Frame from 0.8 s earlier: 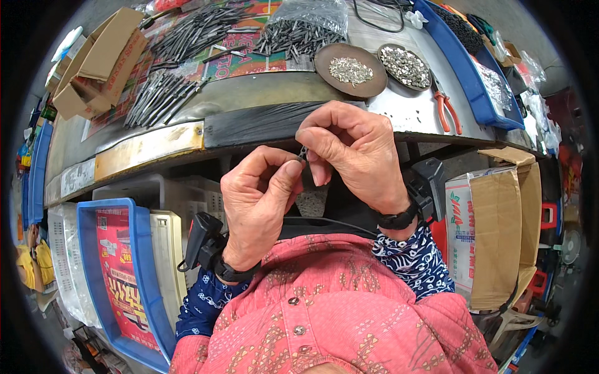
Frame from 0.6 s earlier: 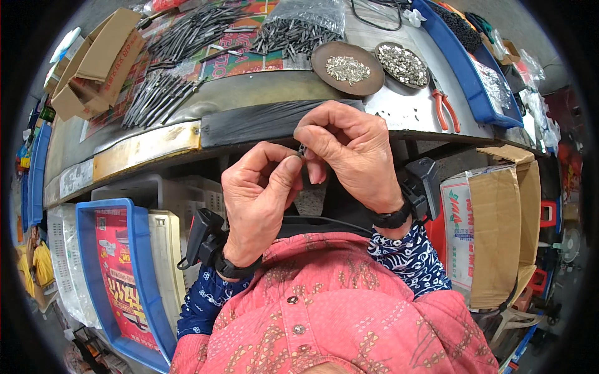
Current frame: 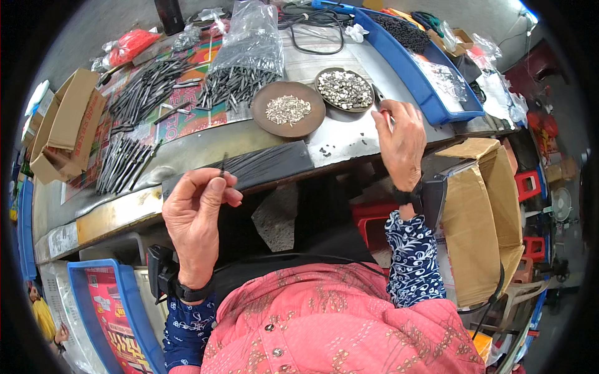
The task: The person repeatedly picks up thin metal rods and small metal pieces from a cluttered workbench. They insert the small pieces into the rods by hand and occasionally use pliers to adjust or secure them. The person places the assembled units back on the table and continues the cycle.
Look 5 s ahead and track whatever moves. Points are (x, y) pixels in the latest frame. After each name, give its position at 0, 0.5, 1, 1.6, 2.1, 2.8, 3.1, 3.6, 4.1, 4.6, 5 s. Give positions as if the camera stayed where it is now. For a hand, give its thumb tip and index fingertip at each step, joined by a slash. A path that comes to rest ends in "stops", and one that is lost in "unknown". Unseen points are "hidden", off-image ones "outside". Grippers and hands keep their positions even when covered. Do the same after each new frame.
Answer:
red-handled pliers: (384, 105) (390, 114) (279, 111) (301, 90) (350, 98) (387, 108) stops
thin dark metal rod: (223, 167) (224, 144) (237, 145) (241, 148) (239, 144) (249, 157) (259, 161) (259, 164) (262, 166) (265, 172) (264, 179)
small silver metal piece: hidden hidden hidden hidden hidden hidden hidden hidden (314, 139) (262, 191) (260, 196)
left hand: (219, 179)/(224, 174) (224, 157)/(228, 150) (234, 157)/(235, 154) (237, 157)/(238, 155) (235, 155)/(238, 152) (242, 171)/(240, 159) (253, 177)/(252, 163) (253, 181)/(254, 169) (255, 184)/(256, 173) (257, 196)/(258, 183) (256, 199)/(258, 187)
right hand: (373, 115)/(383, 107) (390, 117)/(402, 105) (292, 137)/(307, 113) (300, 117)/(312, 105) (347, 118)/(359, 112) (383, 117)/(396, 116) (359, 118)/(360, 105) (348, 112)/(348, 107) (321, 141)/(319, 135) (269, 192)/(269, 185) (264, 195)/(272, 175)

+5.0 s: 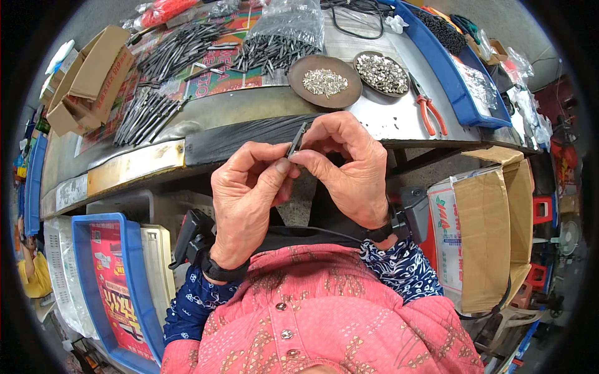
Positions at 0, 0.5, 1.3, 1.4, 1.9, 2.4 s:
thin dark metal rod: (296, 142) (290, 144) (285, 141) (284, 140) (277, 142) (268, 139)
small silver metal piece: (289, 158) (284, 158) (279, 156) (278, 156) (275, 155) hidden
left hand: (285, 161)/(288, 149) (280, 162)/(285, 150) (278, 162)/(279, 153) (276, 161)/(277, 153) (269, 163)/(270, 154) (259, 164)/(261, 154)
right hand: (294, 158)/(305, 139) (295, 159)/(306, 146) (278, 153)/(292, 155) (276, 155)/(289, 154) (272, 151)/(285, 132) (253, 150)/(275, 99)

